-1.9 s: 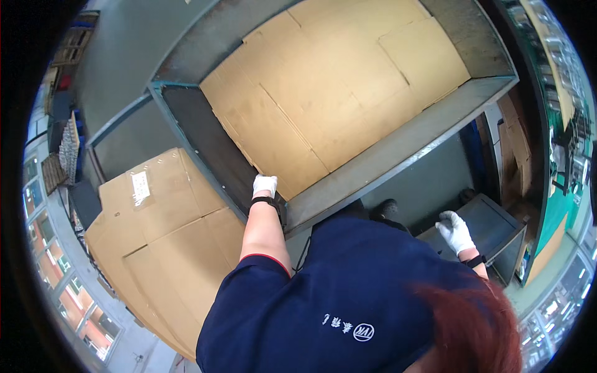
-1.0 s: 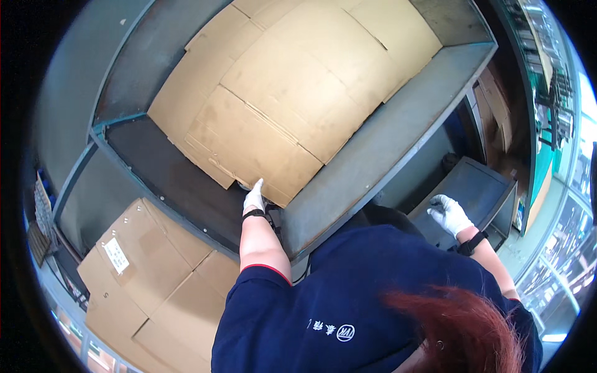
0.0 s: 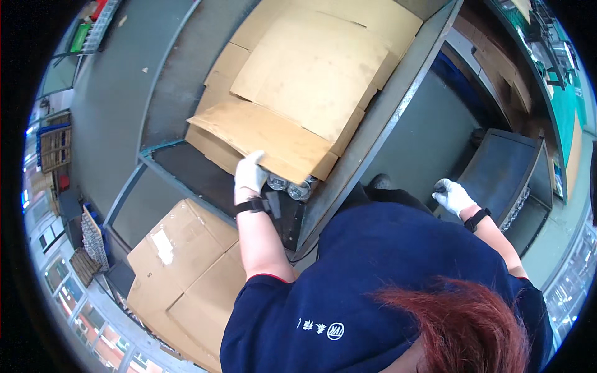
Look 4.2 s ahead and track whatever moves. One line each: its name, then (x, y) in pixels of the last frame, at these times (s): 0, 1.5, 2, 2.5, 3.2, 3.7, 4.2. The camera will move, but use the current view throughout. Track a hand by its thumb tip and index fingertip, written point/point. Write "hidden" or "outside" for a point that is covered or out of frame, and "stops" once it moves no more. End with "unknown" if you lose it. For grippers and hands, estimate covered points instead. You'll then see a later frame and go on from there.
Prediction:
flattened brown cardboard sheet: (294, 98) (569, 247) (557, 278) (543, 266) (510, 194) (500, 184) (491, 178)
left hand: (258, 161)/(258, 154) (556, 296)/(555, 289) unknown
right hand: (436, 194)/(438, 188) (525, 312)/(535, 305) unknown

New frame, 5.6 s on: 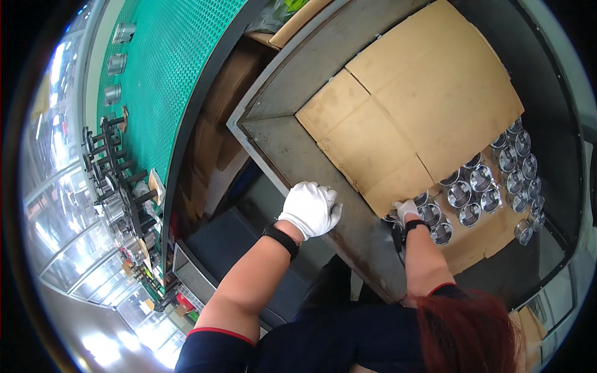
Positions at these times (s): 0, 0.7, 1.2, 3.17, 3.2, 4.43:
right hand: (391, 203)/(396, 202) (394, 206)/(402, 204) (417, 194)/(424, 194) (412, 193)/(419, 189) (412, 194)/(419, 190) (413, 188)/(420, 185)

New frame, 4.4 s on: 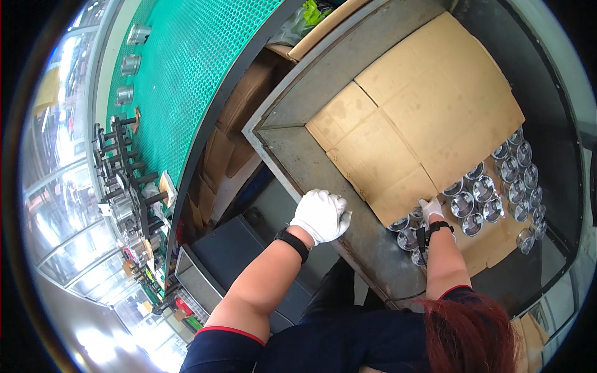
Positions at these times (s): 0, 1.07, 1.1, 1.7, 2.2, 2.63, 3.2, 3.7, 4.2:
flattened brown cardboard sheet: (417, 119) (408, 103) stops
left hand: (346, 213)/(334, 213) (330, 278)/(333, 264) (318, 300)/(324, 284) outside (144, 277)/(139, 269) (133, 228)/(116, 218) (135, 213)/(113, 200) (135, 213)/(112, 200) (121, 220)/(110, 208)
right hand: (419, 200)/(425, 197) (447, 291)/(450, 288) (447, 297)/(449, 294) (272, 242)/(275, 237) (157, 217)/(157, 212) (148, 218)/(147, 194) (143, 221)/(146, 186) (146, 219)/(147, 186) (138, 222)/(121, 191)

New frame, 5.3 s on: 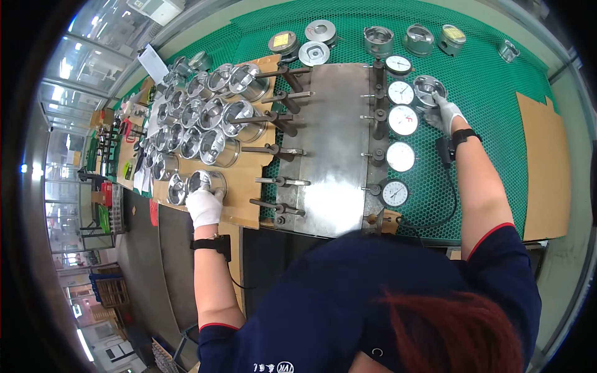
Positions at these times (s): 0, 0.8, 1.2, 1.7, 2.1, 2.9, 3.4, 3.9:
silver metal piston: (206, 186) (304, 230) (318, 209) (327, 189) (328, 187) (404, 225) (476, 132) (455, 98)
left hand: (219, 190)/(207, 182) (279, 226)/(299, 207) (325, 225)/(323, 182) (334, 205)/(323, 163) (335, 203)/(322, 160) (337, 246)/(350, 210) (221, 210)/(223, 200) (221, 198)/(206, 189)
right hand: (433, 93)/(428, 103) (318, 272)/(336, 189) (320, 223)/(332, 175) (345, 233)/(365, 196) (344, 230)/(365, 195) (426, 219)/(428, 192) (485, 134)/(476, 141) (471, 106)/(464, 111)

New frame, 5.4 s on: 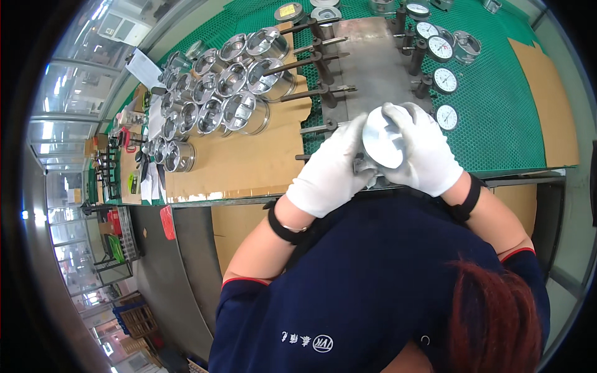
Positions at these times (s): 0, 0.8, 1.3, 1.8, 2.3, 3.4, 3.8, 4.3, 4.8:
silver metal piston: (385, 140) (392, 114) (393, 113) (398, 132) (513, 91) (494, 50) stops
silver metal piston: (245, 113) (245, 113) (245, 113) (245, 113) (248, 111) (317, 147) (392, 141) (393, 126) (392, 115)
left hand: (368, 166)/(363, 114) (385, 139)/(382, 87) (389, 137)/(380, 86) (388, 134)/(375, 104) (253, 97)/(234, 90) (293, 136)/(309, 139) (374, 165)/(364, 117) (392, 150)/(381, 101) (392, 141)/(380, 88)
right hand: (387, 164)/(386, 107) (408, 163)/(413, 131) (406, 164)/(412, 132) (414, 162)/(421, 119) (522, 100)/(512, 103) (461, 122)/(441, 99) (396, 164)/(389, 97) (409, 169)/(413, 137) (408, 162)/(413, 132)

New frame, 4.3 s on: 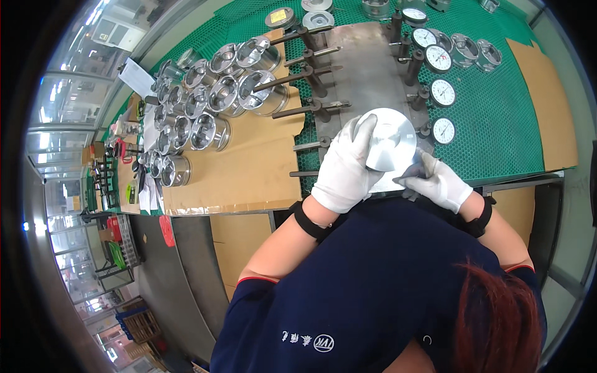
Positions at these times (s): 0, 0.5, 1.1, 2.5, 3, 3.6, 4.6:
silver metal piston: (387, 140) (387, 128) (386, 128) (504, 77) (504, 71) hidden hidden
silver metal piston: (209, 131) (209, 131) (209, 131) (209, 131) (209, 131) (209, 131) (251, 177)
silver metal piston: (197, 102) (197, 102) (197, 102) (197, 102) (197, 102) (203, 100) (245, 131)
silver metal piston: (182, 132) (182, 132) (182, 132) (182, 132) (182, 132) (182, 132) (211, 165)
left hand: (386, 166)/(374, 117) (387, 157)/(374, 104) (386, 153)/(374, 103) (337, 184)/(335, 171) (306, 159)/(296, 146) (209, 120)/(206, 106) (247, 157)/(244, 140)
right hand: (403, 184)/(408, 149) (403, 177)/(408, 143) (401, 177)/(408, 143) (510, 78)/(504, 78) (522, 105)/(518, 106) (539, 195)/(532, 194) (527, 136)/(522, 133)

